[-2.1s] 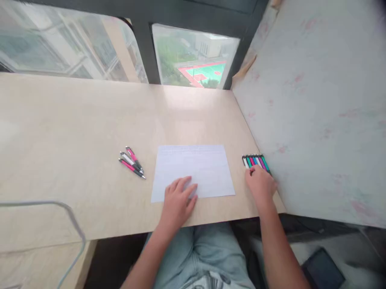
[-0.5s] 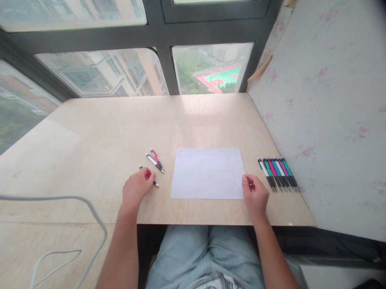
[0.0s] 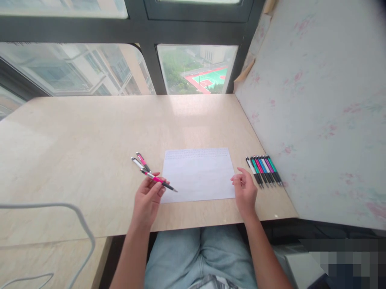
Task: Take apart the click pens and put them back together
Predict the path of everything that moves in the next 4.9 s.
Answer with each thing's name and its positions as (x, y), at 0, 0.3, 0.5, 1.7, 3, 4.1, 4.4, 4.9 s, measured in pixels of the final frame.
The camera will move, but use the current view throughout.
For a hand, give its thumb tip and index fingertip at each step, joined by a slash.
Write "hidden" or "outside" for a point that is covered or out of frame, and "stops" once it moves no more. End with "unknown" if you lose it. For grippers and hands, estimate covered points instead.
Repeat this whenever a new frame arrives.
pink click pen barrel: (154, 178) (187, 184) (187, 186) (185, 185) (182, 183) (181, 182) (184, 184) (177, 183)
small silver pen tip cone: (176, 190) (213, 184) (213, 184) (210, 185) hidden (190, 164) stops
black rubber pen grip: (168, 186) (205, 184) (205, 186) (203, 185) (197, 182) (199, 183) (202, 186) (210, 175)
left hand: (162, 184)/(159, 174) (197, 186)/(192, 184) (195, 188)/(192, 181) (190, 184)/(192, 183) (185, 183)/(187, 180) (187, 182)/(190, 181) (190, 184)/(193, 183) (182, 183)/(182, 180)
right hand: (237, 177)/(237, 170) (220, 183)/(212, 187) (212, 184)/(208, 196) (211, 186)/(210, 188) (206, 172)/(204, 173) (205, 169)/(201, 171) (203, 188)/(199, 187) (212, 178)/(209, 176)

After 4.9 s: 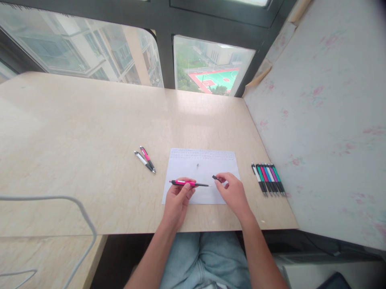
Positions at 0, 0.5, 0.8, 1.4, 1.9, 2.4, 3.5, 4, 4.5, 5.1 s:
pink click pen barrel: (185, 184) (185, 183) (187, 183) (193, 192) (192, 190) (192, 193) (190, 192) stops
black rubber pen grip: (217, 178) (202, 165) (200, 168) stops
black plastic inner pen tube: (202, 185) (204, 186) (205, 187) (208, 196) (210, 194) (209, 196) (209, 192) (208, 193) (210, 192) (212, 193)
left hand: (190, 184)/(189, 180) (191, 184)/(192, 181) (192, 185)/(192, 183) (198, 193)/(201, 192) (198, 191)/(198, 189) (197, 193)/(198, 191) (195, 191)/(196, 189) stops
right hand: (218, 182)/(215, 179) (203, 166)/(203, 166) (210, 174)/(204, 182) (212, 197)/(210, 205) (215, 193)/(213, 203) (215, 193)/(214, 206) (215, 195)/(212, 194) (215, 193)/(213, 200) (215, 195)/(213, 194) (217, 196)/(213, 195)

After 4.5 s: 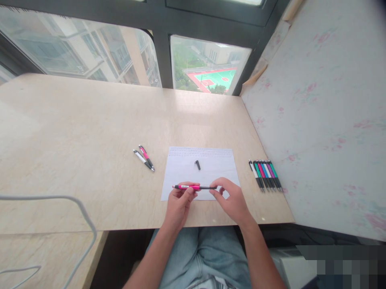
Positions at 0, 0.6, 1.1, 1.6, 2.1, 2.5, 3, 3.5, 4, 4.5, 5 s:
black plastic inner pen tube: (207, 188) (209, 189) (223, 184) (201, 163) stops
thin ink refill: hidden hidden (206, 189) (204, 187) (204, 187) (205, 188) (205, 186) (205, 186) (207, 190) (222, 180) (208, 165)
small metal spring: hidden hidden hidden hidden hidden (209, 188) (219, 177) (204, 165) (204, 164) (204, 164) hidden
right hand: (212, 190)/(211, 189) (214, 192)/(210, 190) (229, 188)/(226, 187) (205, 168)/(204, 167) (211, 187)/(208, 188) (212, 190)/(208, 192) (222, 180)/(219, 181) (206, 164)/(207, 170) (210, 191)/(206, 195) (228, 187)/(226, 188) (210, 172)/(208, 170)

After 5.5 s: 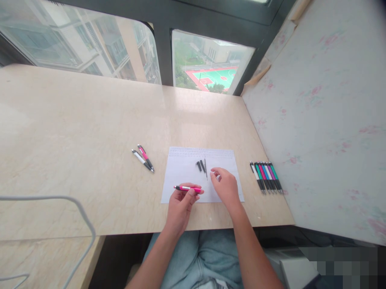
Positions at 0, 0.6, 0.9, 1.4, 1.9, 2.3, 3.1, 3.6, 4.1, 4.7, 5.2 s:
pink click pen barrel: (189, 189) (196, 190) (200, 192) (190, 188) (188, 189) (188, 189) (196, 192) (199, 192) (204, 183) (215, 168) (217, 168)
small white plastic click piece: hidden hidden hidden (213, 181) (209, 165) stops
left hand: (194, 189)/(194, 187) (203, 192)/(202, 190) (205, 194)/(203, 192) (194, 189)/(194, 187) (193, 190)/(194, 189) (193, 190)/(194, 188) (201, 194)/(199, 193) (202, 194)/(200, 191) (201, 194)/(198, 188) (202, 196)/(202, 194) (199, 199)/(202, 197)
right hand: (214, 174)/(211, 173) (211, 190)/(205, 191) (210, 191)/(206, 192) (215, 184)/(212, 184) (211, 168)/(208, 169) (213, 168)/(210, 169) (206, 191)/(202, 193) (207, 194)/(204, 194) (210, 194)/(208, 197) (217, 176)/(217, 180) (220, 198)/(218, 204)

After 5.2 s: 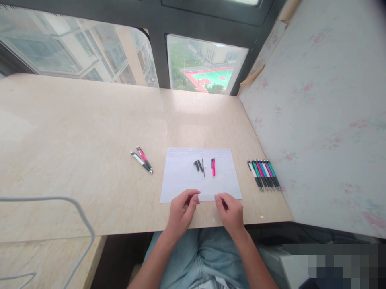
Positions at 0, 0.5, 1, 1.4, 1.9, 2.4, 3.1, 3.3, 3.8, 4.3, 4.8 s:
pink click pen barrel: (213, 167) (213, 167) (214, 167) (215, 166) (195, 192) (188, 190) stops
small white plastic click piece: (206, 167) (206, 167) (206, 167) (206, 167) (206, 167) (206, 166) (202, 191) (202, 190) (201, 191) hidden hidden
left hand: (196, 197)/(200, 196) (203, 201)/(204, 209) (201, 202)/(202, 201) (198, 200)/(200, 199) (195, 193)/(196, 191) (191, 191)/(192, 190) stops
right hand: (218, 196)/(216, 203) (220, 196)/(217, 206) (215, 176)/(217, 176) (217, 173)/(217, 174) (204, 198)/(201, 196) (208, 169)/(205, 167) (204, 189)/(204, 189) (204, 192)/(203, 192) (202, 193)/(201, 193) (206, 177)/(206, 171) (216, 174)/(212, 172)

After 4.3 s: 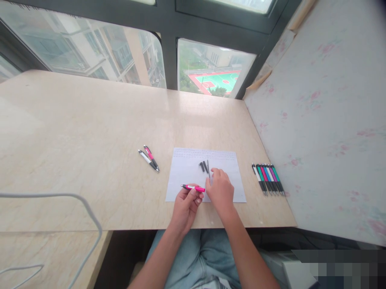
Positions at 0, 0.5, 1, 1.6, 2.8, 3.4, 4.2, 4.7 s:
thin ink refill: (209, 169) (215, 167) (227, 196) (221, 195) (211, 191) stops
right hand: (211, 178)/(211, 172) (220, 175)/(217, 173) (237, 201)/(234, 202) (233, 199)/(231, 202) (216, 192)/(212, 188) (211, 171)/(204, 164) (209, 170)/(205, 168) (222, 182)/(219, 179)

